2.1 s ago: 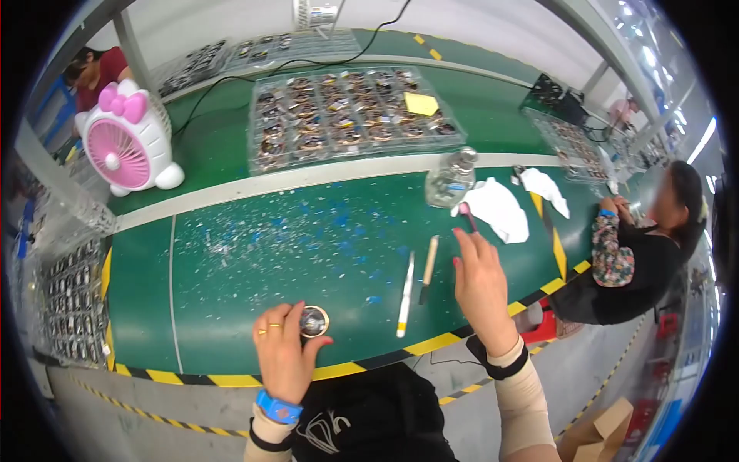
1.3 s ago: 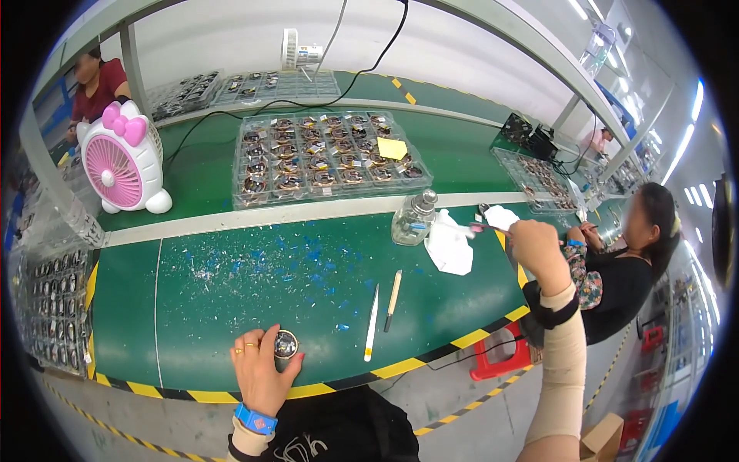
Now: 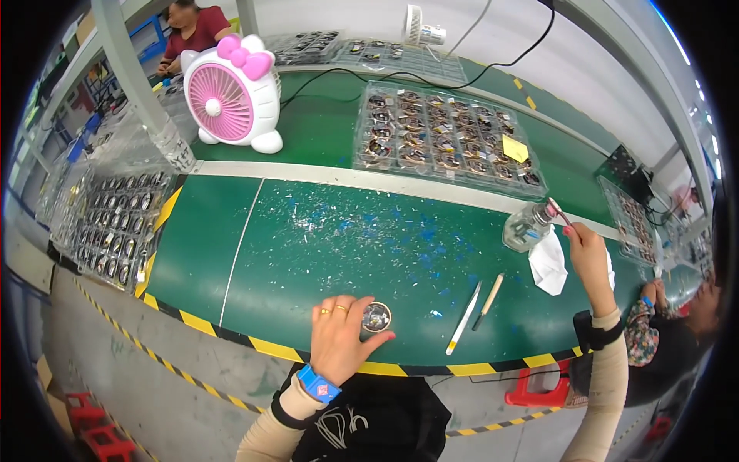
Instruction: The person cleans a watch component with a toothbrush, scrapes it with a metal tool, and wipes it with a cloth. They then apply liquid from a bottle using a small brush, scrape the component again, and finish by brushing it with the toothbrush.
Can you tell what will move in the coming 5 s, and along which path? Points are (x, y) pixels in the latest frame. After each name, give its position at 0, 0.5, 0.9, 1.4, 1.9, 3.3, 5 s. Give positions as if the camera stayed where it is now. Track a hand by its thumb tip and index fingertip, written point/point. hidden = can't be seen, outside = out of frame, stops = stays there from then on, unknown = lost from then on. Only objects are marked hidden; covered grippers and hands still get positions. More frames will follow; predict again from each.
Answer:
pink toothbrush: (569, 226) (459, 309) (440, 292) (436, 289) (438, 290) (443, 297) (486, 262)
left hand: (385, 334)/(370, 298) (386, 333)/(381, 296) (383, 335)/(382, 289) stops
right hand: (564, 231)/(565, 234) (431, 316)/(441, 314) (413, 308)/(423, 308) (411, 306)/(419, 305) (410, 313)/(420, 312) (406, 323)/(420, 317) (463, 259)/(476, 265)

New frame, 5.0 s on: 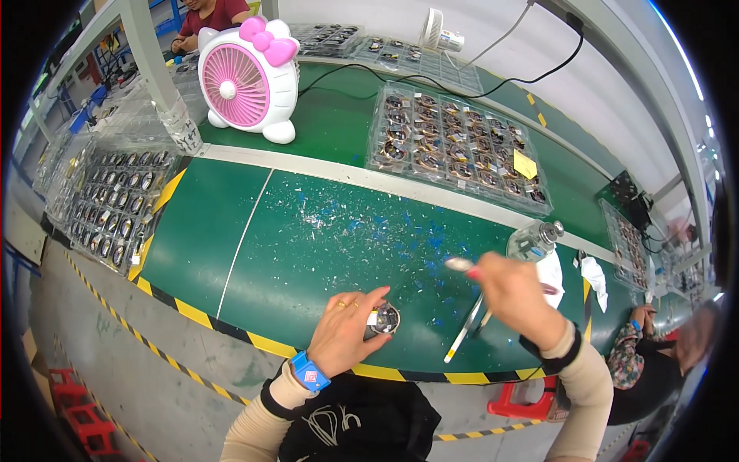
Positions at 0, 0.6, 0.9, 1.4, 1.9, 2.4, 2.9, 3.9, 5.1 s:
pink toothbrush: (497, 276) (568, 241) (517, 288) (450, 302) (450, 322) (494, 302) (525, 287) (533, 304) (533, 304)
metal tweezers: (464, 329) (464, 329) (464, 329) (464, 329) (464, 329) (464, 329) (464, 329) (478, 330) (442, 336)
left hand: (385, 335)/(388, 288) (378, 338)/(381, 287) (384, 336)/(386, 284) (385, 338)/(387, 284) (384, 337)/(386, 286) (382, 339)/(386, 288) (379, 340)/(389, 290) (388, 339)/(382, 299) (382, 345)/(382, 304)
right hand: (472, 271)/(483, 277) (570, 233)/(572, 247) (492, 285)/(501, 290) (409, 323)/(426, 320) (406, 329)/(426, 327) (469, 295)/(480, 303) (515, 294)/(516, 286) (443, 336)/(442, 328) (408, 345)/(403, 336)

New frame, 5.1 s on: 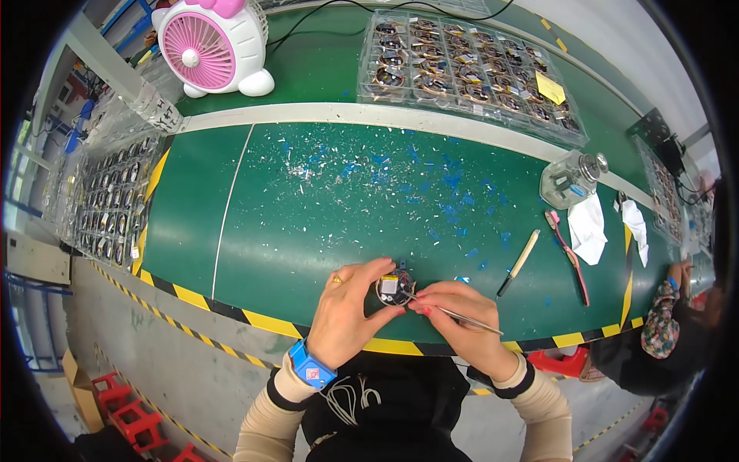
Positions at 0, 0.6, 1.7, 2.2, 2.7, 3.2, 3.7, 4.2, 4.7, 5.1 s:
round watch component: (395, 288) (396, 286) (394, 285) (395, 287) (397, 294) (399, 295) (400, 303) stops
metal tweezers: (455, 314) (453, 319) (451, 326) (447, 333) (450, 334) (452, 334) (454, 336) (451, 338) (448, 343) (454, 326)
left hand: (395, 311)/(389, 263) (393, 310)/(389, 265) (394, 307)/(390, 265) (395, 306)/(392, 265) (402, 306)/(401, 270) (408, 310)/(395, 272) (410, 314)/(394, 279) (404, 318)/(393, 276) (405, 318)/(396, 279) (410, 324)/(398, 284)

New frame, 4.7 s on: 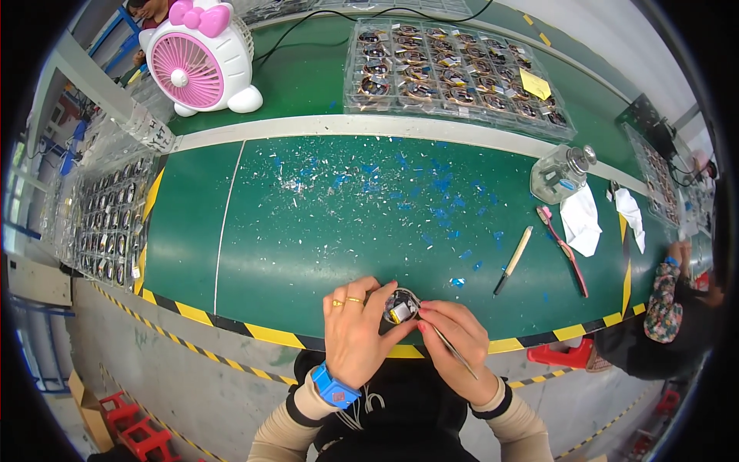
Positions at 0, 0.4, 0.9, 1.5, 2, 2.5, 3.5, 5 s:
metal tweezers: (448, 344) (453, 326) (456, 334) (458, 330) (456, 332) (443, 327) (450, 341) (450, 343)
left hand: (404, 322)/(393, 284) (410, 327)/(395, 289) (409, 329)/(396, 288) (412, 327)/(396, 287) (411, 327)/(395, 287) (408, 322)/(390, 284) (408, 320)/(392, 287) (396, 340)/(375, 276)

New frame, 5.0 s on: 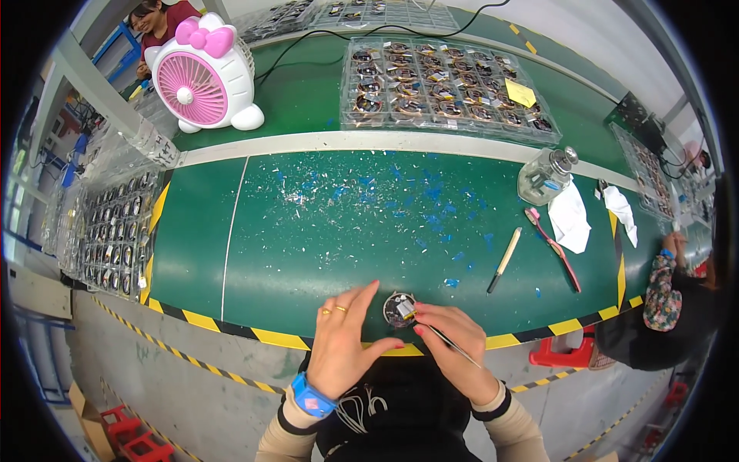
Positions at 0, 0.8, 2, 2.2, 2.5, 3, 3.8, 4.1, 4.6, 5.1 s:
metal tweezers: (448, 341) (441, 348) (431, 357) (431, 355) (431, 356) (433, 356) (441, 342) stops
left hand: (397, 341)/(375, 279) (402, 334)/(393, 271) stops
right hand: (417, 328)/(419, 316) (409, 335)/(406, 319) (404, 336)/(404, 321) (404, 334)/(405, 319) (403, 334)/(403, 319) (405, 332)/(404, 318) (407, 329)/(403, 319) (408, 330)/(403, 319) (409, 328)/(406, 317) (408, 327)/(406, 314)

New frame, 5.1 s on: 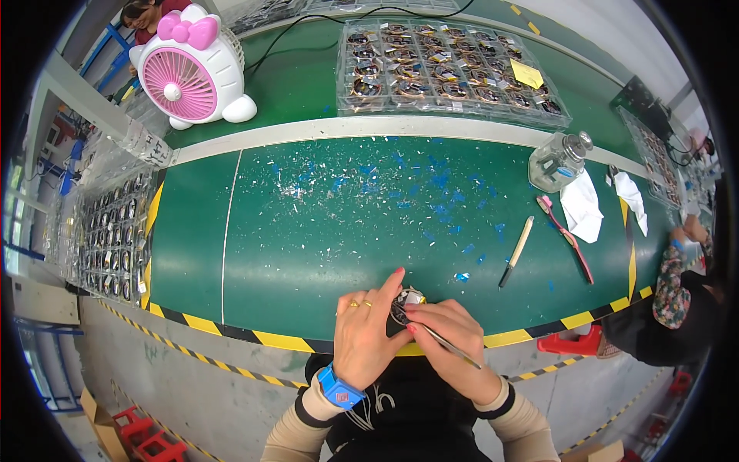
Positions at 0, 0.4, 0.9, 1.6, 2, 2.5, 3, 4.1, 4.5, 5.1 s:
round watch component: (406, 306) (409, 305) (408, 306) (407, 309) (407, 309) (406, 302) (403, 300) (404, 295) (413, 291) (423, 295)
metal tweezers: (447, 343) (457, 329) (455, 346) (463, 336) (464, 301) (553, 294) (542, 284) (552, 262) stops
wooden stick tool with black tip: (516, 251) (516, 251) (516, 251) (516, 251) (516, 251) (516, 251) (516, 251) (504, 271) (453, 280) (441, 262)
left hand: (410, 326)/(401, 268) (412, 329)/(402, 266) (411, 329)/(401, 266) (411, 332)/(401, 263) (404, 331)/(398, 256) (394, 323)/(388, 263) (410, 321)/(393, 273) (407, 310)/(398, 273) (412, 309)/(406, 274) (429, 307)/(418, 279)
right hand: (415, 325)/(413, 311) (422, 321)/(419, 306) (422, 329)/(413, 316) (425, 323)/(417, 309) (429, 302)/(417, 290) (528, 266)/(527, 255) (546, 251)/(544, 233) (483, 284)/(483, 275) (433, 294)/(438, 283) (425, 277)/(440, 269)

